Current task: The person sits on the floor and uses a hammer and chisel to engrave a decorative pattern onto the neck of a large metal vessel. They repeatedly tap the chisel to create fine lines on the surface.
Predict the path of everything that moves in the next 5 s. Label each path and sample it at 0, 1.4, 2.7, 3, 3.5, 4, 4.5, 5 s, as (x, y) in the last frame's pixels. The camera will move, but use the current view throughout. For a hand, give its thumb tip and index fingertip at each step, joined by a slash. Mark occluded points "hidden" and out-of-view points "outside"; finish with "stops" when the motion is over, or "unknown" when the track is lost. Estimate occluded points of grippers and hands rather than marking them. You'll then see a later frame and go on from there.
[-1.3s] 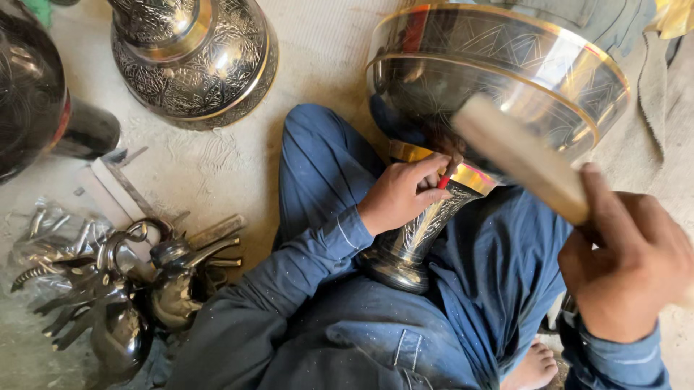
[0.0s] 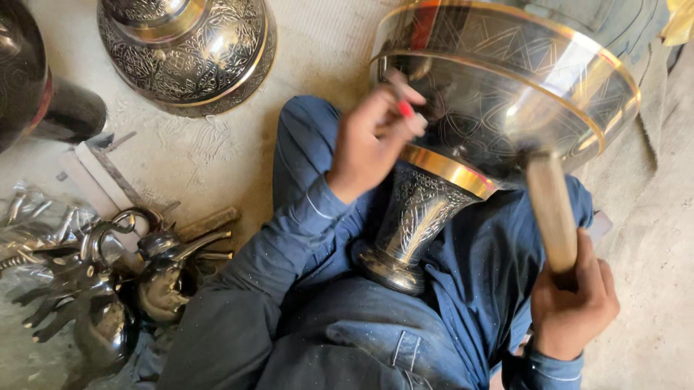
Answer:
large engraved black and brass vessel: (488, 114) (504, 111) (492, 103) (495, 101) (494, 103) (488, 106) stops
small chisel with red grip: (403, 106) outside outside outside outside (448, 191) (460, 199) (462, 203)
wooden stick mallet: (553, 219) (508, 254) (552, 332) (548, 293) (566, 257) (573, 261) (526, 238) (530, 238)
left hand: (418, 120)/(418, 103) outside outside outside outside (447, 211)/(458, 187) (451, 211)/(477, 184) (447, 219)/(476, 194)
right hand: (557, 259)/(586, 226) (475, 258)/(472, 245) (429, 327)/(447, 321) (451, 301)/(463, 297) (513, 277)/(526, 251) (515, 296)/(536, 288) (533, 293)/(567, 257) (532, 290)/(566, 260)

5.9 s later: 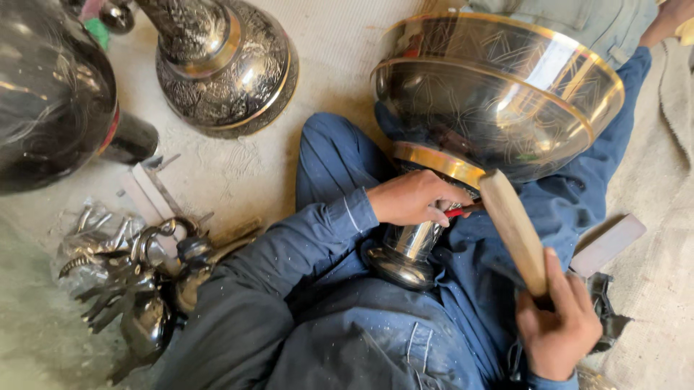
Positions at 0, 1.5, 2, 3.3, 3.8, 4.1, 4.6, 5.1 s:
small chisel with red grip: (459, 211) (442, 208) (447, 212) (434, 203) (447, 191) (440, 193) (425, 204) (462, 200)
wooden stick mallet: (517, 238) (557, 236) (525, 236) (501, 224) (520, 200) (517, 186) (484, 204) (548, 229)
left hand: (444, 227)/(468, 205) (433, 224)/(453, 202) (432, 229)/(452, 214) (431, 220)/(443, 201) (447, 208)/(447, 180) (445, 208)/(442, 181) (436, 209)/(427, 201) (457, 215)/(468, 194)
right hand: (531, 291)/(554, 258) (529, 278)/(568, 256) (533, 283)/(554, 254) (520, 277)/(539, 237) (539, 253)/(561, 207) (564, 227)/(553, 183) (554, 239)/(514, 191) (591, 287)/(592, 240)

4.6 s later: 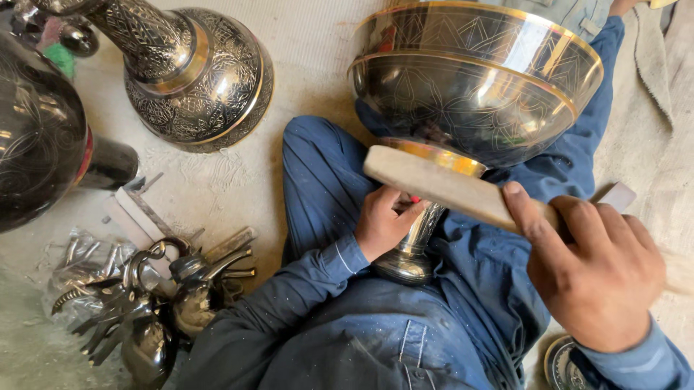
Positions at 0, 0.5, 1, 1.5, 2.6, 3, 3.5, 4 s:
small chisel with red grip: (415, 199) (451, 192) (467, 199) (446, 186) (435, 186) (424, 189) (445, 191) (429, 189)
wooden stick mallet: (472, 197) (539, 212) (562, 217) (535, 202) (525, 162) (499, 186) (516, 187) (510, 174)
left hand: (427, 203)/(417, 195) (448, 207)/(457, 185) (451, 217)/(467, 197) (442, 203)/(449, 174) (439, 201)/(435, 182) (434, 200)/(421, 187) (440, 203)/(448, 174) (434, 203)/(430, 178)
right hand: (545, 225)/(501, 181) (587, 265)/(583, 219) (547, 266)/(576, 233) (535, 248)/(556, 211) (556, 217)/(552, 166) (557, 218)/(531, 174) (559, 231)/(560, 181) (552, 212)/(543, 165)

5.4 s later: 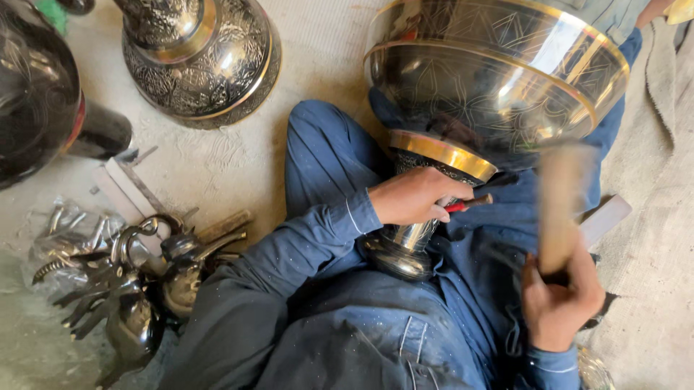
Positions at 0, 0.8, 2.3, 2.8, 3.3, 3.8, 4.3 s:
small chisel with red grip: (461, 206) (449, 193) (445, 194) (425, 191) (442, 199) (459, 218) (456, 216)
wooden stick mallet: (561, 217) (527, 200) (536, 179) (518, 161) (562, 203) (518, 234) (525, 226)
left hand: (448, 223)/(471, 199) (445, 207)/(458, 175) (438, 210)/(451, 181) (432, 204)/(424, 189) (435, 214)/(450, 185) (445, 232)/(470, 214) (440, 230)/(459, 213)
right hand: (534, 264)/(552, 230) (550, 243)/(562, 201) (550, 224)/(563, 183) (554, 224)/(546, 168) (563, 259)/(579, 218) (533, 275)/(556, 247) (533, 274)/(554, 245)

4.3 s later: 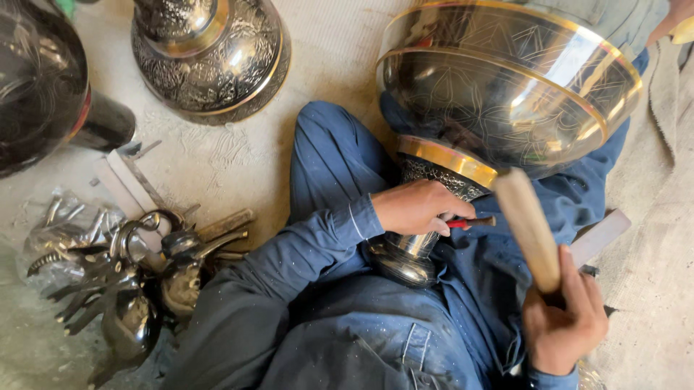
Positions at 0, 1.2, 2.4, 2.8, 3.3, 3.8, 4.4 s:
small chisel with red grip: (463, 223) (436, 199) (439, 202) (424, 199) (452, 217) (446, 221) (438, 204)
wooden stick mallet: (531, 236) (546, 187) (545, 185) (509, 191) (562, 226) (509, 227) (565, 205)
left hand: (446, 236)/(466, 221) (435, 215)/(439, 189) (434, 217)/(446, 187) (430, 216)/(425, 196) (441, 235)/(460, 215) (439, 236)/(459, 213) (432, 221)/(444, 189)
right hand: (537, 285)/(560, 256) (558, 242)/(573, 188) (553, 243)/(561, 192) (560, 225)/(539, 175) (551, 272)/(563, 239) (536, 274)/(554, 237) (533, 248)/(573, 214)

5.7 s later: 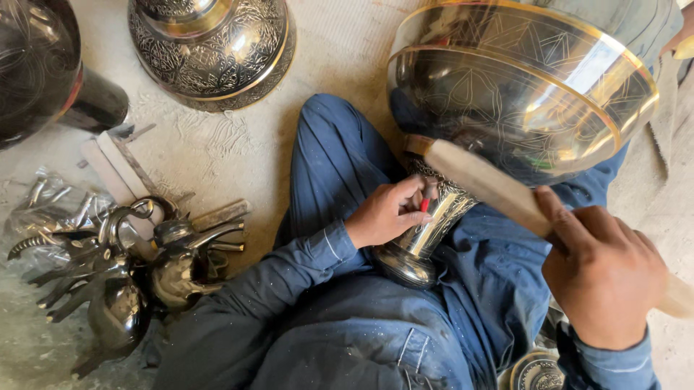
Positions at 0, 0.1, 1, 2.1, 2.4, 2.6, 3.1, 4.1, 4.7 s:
small chisel with red grip: (425, 203) (434, 205) (418, 201) (433, 210) (429, 203) (433, 209) (425, 206) (484, 211) (486, 233)
wooden stick mallet: (515, 203) (525, 191) (501, 167) (524, 238) (527, 213) (520, 222) (517, 205) (566, 275) (535, 299)
left hand: (430, 219)/(433, 193) (431, 222)/(441, 195) (424, 219)/(419, 200) (432, 227)/(446, 202) (428, 222)/(435, 198) (431, 227)/(439, 202) (424, 227)/(425, 207) (465, 227)/(510, 204) (462, 230)/(495, 235)
right hand: (565, 236)/(543, 191) (568, 233)/(550, 189) (548, 214)/(533, 165) (531, 274)/(555, 247) (527, 253)/(555, 221) (560, 256)/(559, 209) (562, 236)/(549, 190) (516, 300)/(538, 297) (509, 336)/(550, 314)

